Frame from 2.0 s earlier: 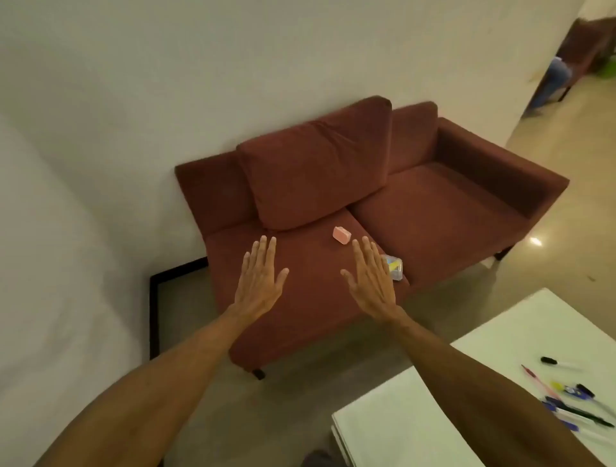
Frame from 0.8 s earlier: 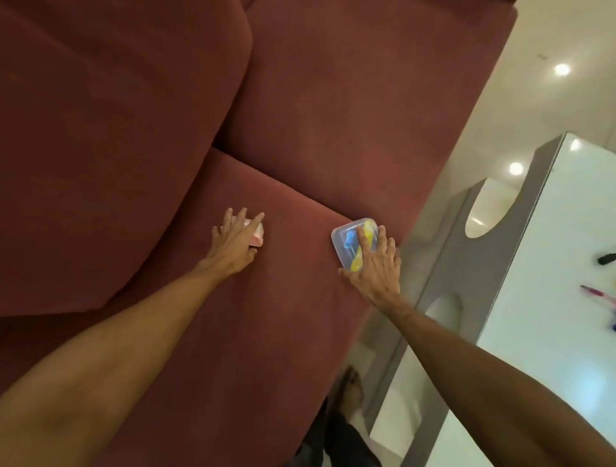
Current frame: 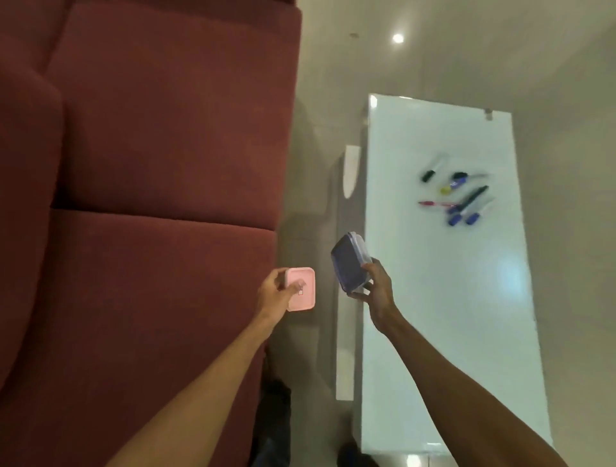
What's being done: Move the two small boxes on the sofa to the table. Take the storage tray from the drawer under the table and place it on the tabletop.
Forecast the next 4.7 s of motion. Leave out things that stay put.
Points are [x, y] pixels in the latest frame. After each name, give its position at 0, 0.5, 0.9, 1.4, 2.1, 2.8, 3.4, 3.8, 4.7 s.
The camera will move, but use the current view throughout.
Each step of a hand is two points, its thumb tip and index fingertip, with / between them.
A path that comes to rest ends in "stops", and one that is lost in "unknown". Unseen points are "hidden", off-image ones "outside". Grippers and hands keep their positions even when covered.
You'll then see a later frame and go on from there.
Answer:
small pink box: [299, 289] [414, 274] [417, 263] [423, 262] stops
clear square box with gray-blue lid: [350, 262] [460, 274] [455, 270] stops
gray storage tray with pen holder: hidden hidden hidden hidden hidden hidden [571, 391] [571, 391] [458, 347]
left hand: [301, 285]/[292, 276] [416, 271]/[405, 262] [417, 257]/[399, 245] [465, 304]/[454, 286] [600, 425]/[570, 390] outside outside outside [462, 394]/[453, 386]
right hand: [362, 267]/[358, 262] [481, 286]/[470, 284] [477, 283]/[470, 279] [518, 329]/[520, 315] outside outside outside outside [455, 305]/[449, 306]

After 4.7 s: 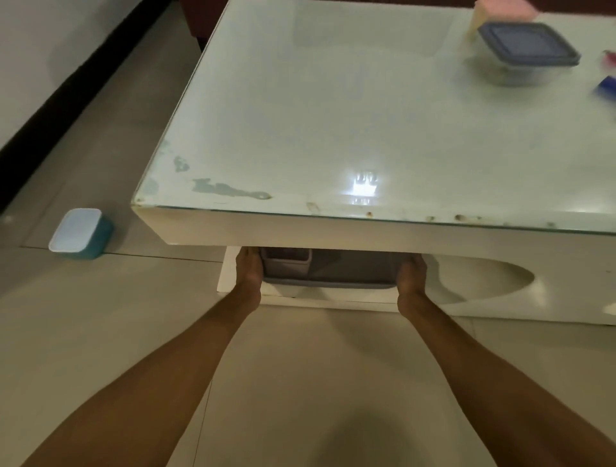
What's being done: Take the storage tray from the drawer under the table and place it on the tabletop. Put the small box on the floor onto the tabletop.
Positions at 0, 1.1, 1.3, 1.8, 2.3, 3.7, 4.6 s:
gray storage tray with pen holder: [329, 269] [420, 401] [438, 156] [355, 47] [352, 41] stops
teal box with white lid: [81, 233] [81, 233] [81, 233] [81, 233] [81, 233] [57, 223] outside
left hand: [255, 250]/[266, 246] outside/[98, 405] [46, 176]/[134, 136] [198, 49]/[218, 39] outside [41, 243]/[45, 241] outside
right hand: [406, 260]/[399, 252] outside outside [516, 80]/[495, 68] outside [82, 214]/[84, 210] outside

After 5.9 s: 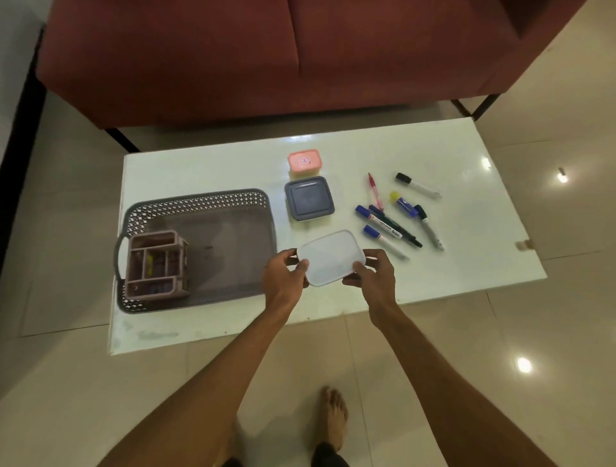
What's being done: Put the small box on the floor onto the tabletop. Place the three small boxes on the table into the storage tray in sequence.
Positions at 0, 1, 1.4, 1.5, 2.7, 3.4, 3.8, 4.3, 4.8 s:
clear square box with gray-blue lid: [309, 198] [315, 194] [276, 190] [259, 195] [242, 219] stops
teal box with white lid: [330, 257] [333, 245] [333, 245] [333, 245] [333, 245] [339, 249] [255, 253] [239, 265] [240, 268]
left hand: [304, 262]/[297, 252] [301, 203]/[297, 200] [253, 201]/[247, 186] [235, 207]/[227, 192] [233, 249]/[231, 232] [324, 257]/[318, 254] [237, 264]/[227, 252] [224, 275]/[221, 269] [222, 245]/[212, 230]
right hand: [358, 266]/[360, 257] [331, 199]/[335, 198] [300, 199]/[303, 195] [283, 203]/[285, 198] [278, 231]/[276, 218] [355, 246]/[365, 234] [280, 254]/[284, 246] [254, 278]/[269, 249] [265, 240]/[274, 225]

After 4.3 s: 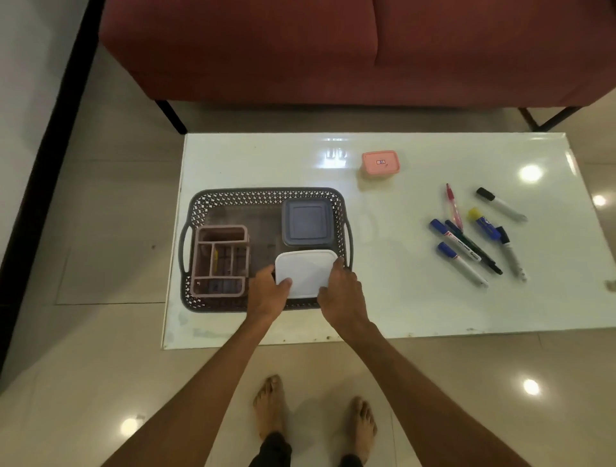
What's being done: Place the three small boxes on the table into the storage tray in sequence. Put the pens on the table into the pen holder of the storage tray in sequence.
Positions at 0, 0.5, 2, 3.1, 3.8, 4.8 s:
small pink box: [380, 164] [380, 164] [254, 201] [227, 213] stops
white marker with blue cap: [462, 264] [462, 264] [462, 264] [462, 264] [452, 259] [336, 228]
white marker with blue cap: [455, 240] [455, 240] [455, 240] [455, 240] [445, 239] [370, 206]
left hand: [289, 282]/[282, 273] [298, 252]/[285, 232] [236, 196]/[233, 185] [402, 222]/[396, 213] [467, 258]/[448, 263] [358, 230]/[342, 226]
right hand: [322, 290]/[339, 260] [346, 253]/[354, 237] [273, 192]/[271, 184] [431, 228]/[425, 218] [463, 247]/[459, 239] [380, 228]/[385, 221]

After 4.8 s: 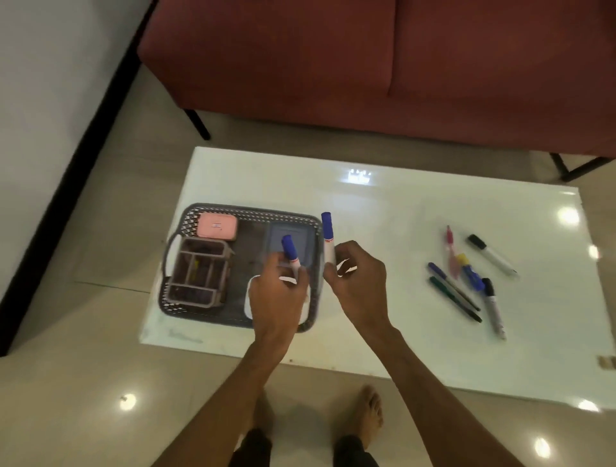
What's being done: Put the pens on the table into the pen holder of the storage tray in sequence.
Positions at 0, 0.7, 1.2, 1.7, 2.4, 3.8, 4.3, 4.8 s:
white marker with blue cap: [293, 258] [152, 224] [166, 244] [169, 248] stops
white marker with blue cap: [328, 241] [204, 233] [209, 240] [180, 245] stops
white marker with black cap: [492, 254] [492, 254] [492, 254] [492, 254] [492, 254] [413, 238] [193, 265] [122, 287]
white marker with black cap: [494, 308] [494, 308] [494, 308] [494, 308] [494, 308] [451, 260] [253, 263] [168, 279]
left hand: [305, 266]/[292, 260] [162, 229]/[150, 220] [171, 244]/[162, 240] [231, 259]/[218, 241] [470, 266]/[461, 259] [423, 242]/[417, 246] [203, 270]/[198, 260] [129, 290]/[125, 281]
right hand: [326, 266]/[331, 261] [193, 245]/[197, 228] [201, 248]/[207, 234] [266, 259]/[276, 243] [491, 282]/[501, 272] [445, 263]/[450, 259] [247, 268]/[253, 260] [166, 289]/[170, 268]

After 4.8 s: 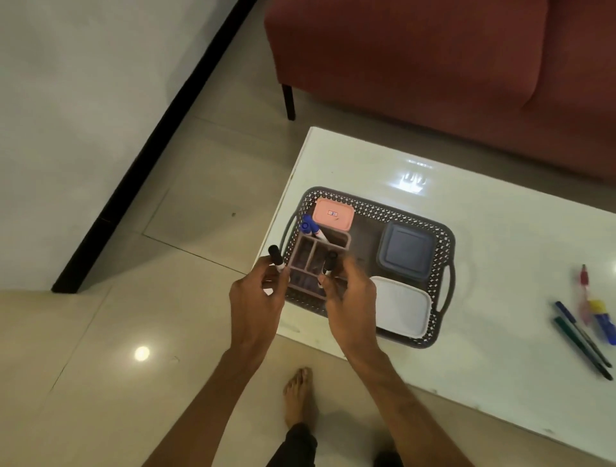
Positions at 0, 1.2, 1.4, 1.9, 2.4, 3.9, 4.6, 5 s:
white marker with black cap: [279, 264] [289, 283] stops
white marker with black cap: [327, 267] [296, 279] stops
dark green pen: [582, 349] [582, 349] [582, 349] [582, 349] [571, 348] [280, 250] [268, 258] [268, 258]
slim pen with blue cap: [582, 333] [582, 333] [582, 333] [582, 333] [579, 323] [296, 235] [318, 253] [333, 266]
left hand: [289, 269]/[280, 258] [446, 308]/[436, 287] [551, 340]/[547, 324] [587, 339]/[562, 347] [587, 347]/[570, 347] [296, 254]/[288, 251] [342, 269]/[318, 240] [523, 310]/[520, 285]
right hand: [320, 276]/[327, 255] [492, 318]/[500, 304] [581, 348]/[590, 337] [610, 347]/[606, 337] [594, 346]/[594, 342] [303, 246]/[302, 229] [371, 263]/[374, 252] [544, 303]/[549, 291]

